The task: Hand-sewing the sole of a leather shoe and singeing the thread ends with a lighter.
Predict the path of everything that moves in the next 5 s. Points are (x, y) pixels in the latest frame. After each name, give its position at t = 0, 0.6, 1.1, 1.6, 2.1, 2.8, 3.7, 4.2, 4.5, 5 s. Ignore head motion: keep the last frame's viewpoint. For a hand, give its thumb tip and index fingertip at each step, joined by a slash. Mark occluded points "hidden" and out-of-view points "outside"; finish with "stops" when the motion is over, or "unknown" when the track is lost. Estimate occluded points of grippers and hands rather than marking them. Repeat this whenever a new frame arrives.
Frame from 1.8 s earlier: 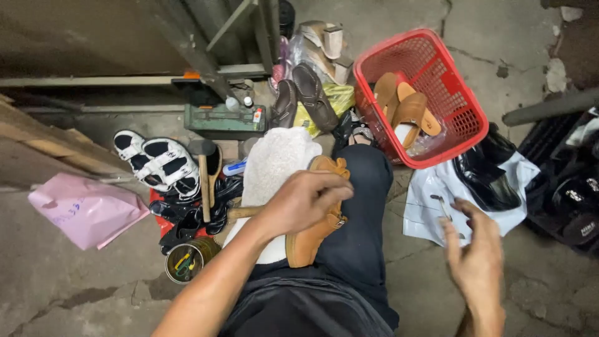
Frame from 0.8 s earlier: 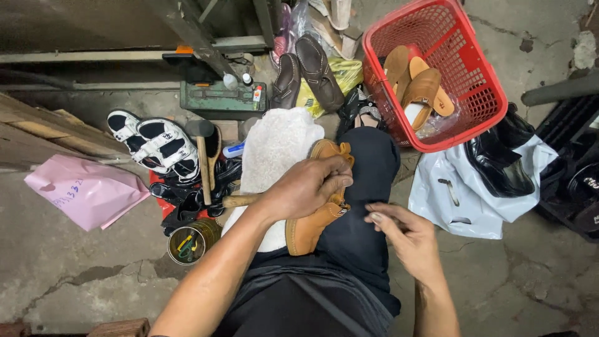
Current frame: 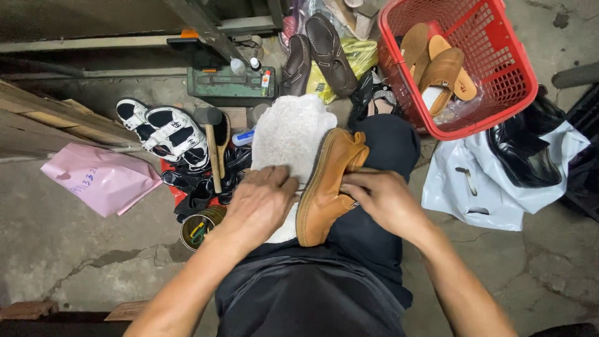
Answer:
tan leather shoe: (326, 187) (328, 182) (327, 184) (326, 179) (334, 175) (334, 173) (330, 178) (325, 181) (329, 183) (331, 183)
wooden-handled awl: hidden hidden hidden (283, 186) (230, 195) (227, 192) (239, 190) (239, 188) hidden hidden
dark sewing thread: hidden hidden hidden (297, 181) (303, 187) (299, 184) (289, 186) (285, 185) (287, 181) (304, 181)
left hand: (298, 196)/(293, 191) (296, 187)/(292, 196) (300, 190)/(294, 195) (303, 186)/(278, 192) (304, 195)/(295, 191) (309, 195)/(284, 192) (299, 205)/(267, 198) (299, 206)/(268, 188) (294, 193)/(272, 191) (301, 186)/(301, 187)
right hand: (348, 180)/(337, 180) (329, 189)/(321, 190) (342, 189)/(338, 190) (334, 183)/(324, 171) (317, 210)/(310, 185) (316, 207)/(310, 180) (351, 181)/(352, 153) (298, 181)/(300, 176) (313, 174)/(313, 171) (317, 177)/(316, 174)

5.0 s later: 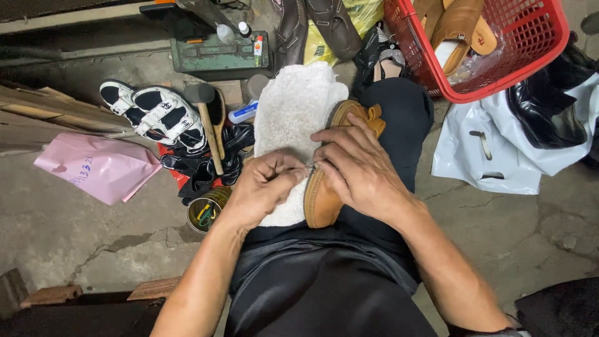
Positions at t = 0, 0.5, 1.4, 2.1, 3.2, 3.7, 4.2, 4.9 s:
dark sewing thread: (307, 168) (282, 170) (283, 173) (291, 184) (299, 199) (268, 198) (268, 193) (282, 173)
left hand: (304, 173)/(304, 174) (211, 215)/(207, 241) (269, 230)/(273, 223) (259, 216)/(267, 212) (290, 187)/(300, 184) (301, 199)/(308, 206) (299, 192)/(308, 183) (272, 223)/(288, 202)
right hand: (321, 163)/(320, 159) (310, 202)/(311, 161) (484, 105)/(481, 132) (364, 170)/(364, 150) (360, 167)/(359, 176) (361, 167)/(381, 179) (366, 160)/(385, 170) (335, 182)/(331, 169)

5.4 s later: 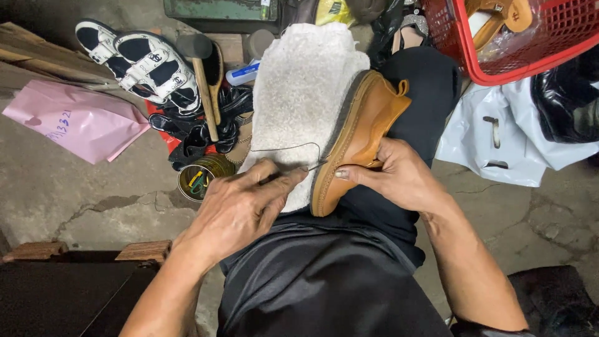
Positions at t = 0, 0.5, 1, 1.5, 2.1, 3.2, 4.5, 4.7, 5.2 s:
tan leather shoe: (358, 140) (356, 141) (356, 139) (366, 147) (385, 158) (385, 158) (385, 158) (385, 158) (363, 150)
wooden-handled awl: (295, 174) (298, 172) (301, 167) (304, 163) (283, 170) (283, 170) (283, 170) (283, 170) hidden
dark sewing thread: (290, 147) (290, 147) (290, 147) (302, 146) (489, 157) (521, 204) (493, 160) (487, 157) (310, 153)
left hand: (282, 187)/(305, 177) (278, 192)/(306, 171) (283, 190)/(285, 205) (292, 171)/(304, 163) (417, 147)/(401, 166) (475, 204)/(475, 199) (395, 131)/(406, 110) (331, 123)/(336, 117) (303, 160)/(294, 167)
right hand: (334, 175)/(333, 156) (341, 172)/(335, 158) (335, 165)/(345, 166) (382, 151)/(367, 139) (533, 153)/(481, 128) (583, 201)/(570, 191) (572, 187)/(564, 186) (573, 165)/(559, 163) (368, 145)/(355, 141)

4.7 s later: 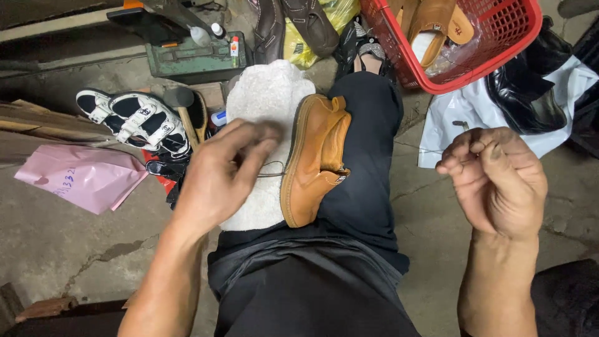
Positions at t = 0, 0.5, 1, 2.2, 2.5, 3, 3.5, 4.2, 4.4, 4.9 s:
wooden-handled awl: (266, 175) hidden hidden (199, 192) (195, 194) (197, 199) (194, 209) (251, 189) (252, 189) (198, 200)
dark sewing thread: (421, 154) (278, 174) (282, 175) (280, 172) (278, 175) (279, 176) (277, 177) (268, 183) (272, 180) (280, 177)
left hand: (272, 143)/(279, 138) (269, 181)/(265, 189) (273, 179)/(274, 186) (284, 182)/(269, 182) (279, 183)/(257, 185) (284, 183)/(269, 176) (279, 186)/(258, 192) (250, 189)/(243, 205) (260, 199)/(253, 194) (283, 183)/(265, 182)
right hand: (489, 150)/(476, 149) (322, 159)/(313, 158) (318, 174)/(309, 175) (299, 199)/(284, 165) (296, 197)/(288, 165) (295, 200)/(287, 167) (291, 200)/(281, 166) (302, 198)/(293, 169) stops

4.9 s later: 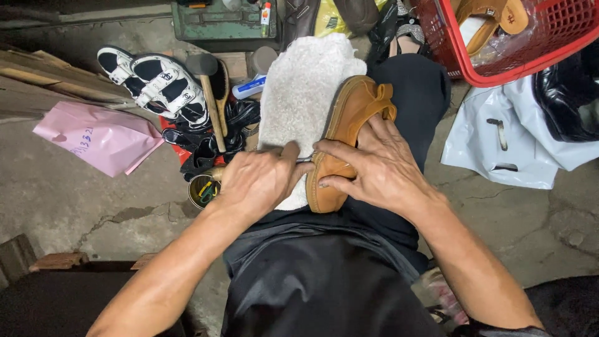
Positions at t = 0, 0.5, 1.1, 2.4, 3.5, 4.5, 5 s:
wooden-handled awl: (221, 173) (190, 169) (214, 170) hidden hidden hidden hidden
dark sewing thread: (305, 158) (281, 155) (280, 160) (271, 158) (275, 169) (245, 182) (261, 168)
left hand: (311, 166)/(290, 162) (268, 176)/(231, 171) (300, 182)/(259, 169) (299, 181)/(299, 183) (209, 216)/(204, 211) (131, 235)/(137, 222) (123, 213)/(124, 196)
right hand: (328, 181)/(319, 149) (330, 182)/(327, 146) (289, 164)/(283, 151) (317, 173)/(318, 141) (409, 198)/(401, 193) (409, 179)/(424, 200) (413, 161)/(431, 173)

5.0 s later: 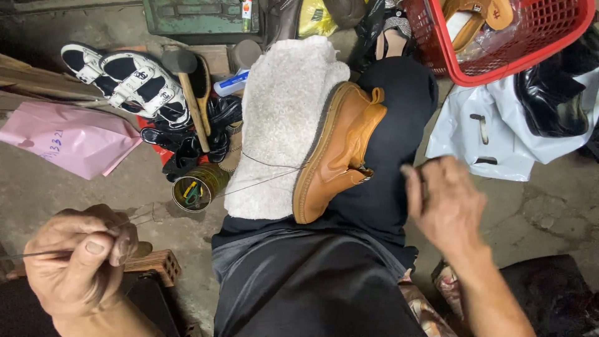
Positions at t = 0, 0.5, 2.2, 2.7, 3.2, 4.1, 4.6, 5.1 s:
dark sewing thread: (248, 185) (277, 165) (288, 170) (250, 178) (291, 205) (246, 197) (232, 195) (280, 209)
left hand: (102, 244)/(102, 225) (295, 200)/(294, 201) outside (67, 197)/(67, 216) (277, 194)/(292, 177) (282, 220)/(284, 229) (304, 187)/(308, 180) (259, 182)/(256, 201)
right hand: (401, 170)/(419, 182) (529, 130)/(560, 115) (354, 166)/(351, 155) (444, 121)/(463, 144) (370, 173)/(363, 177) (379, 154)/(368, 163) (320, 185)/(329, 185) (324, 176)/(337, 180)

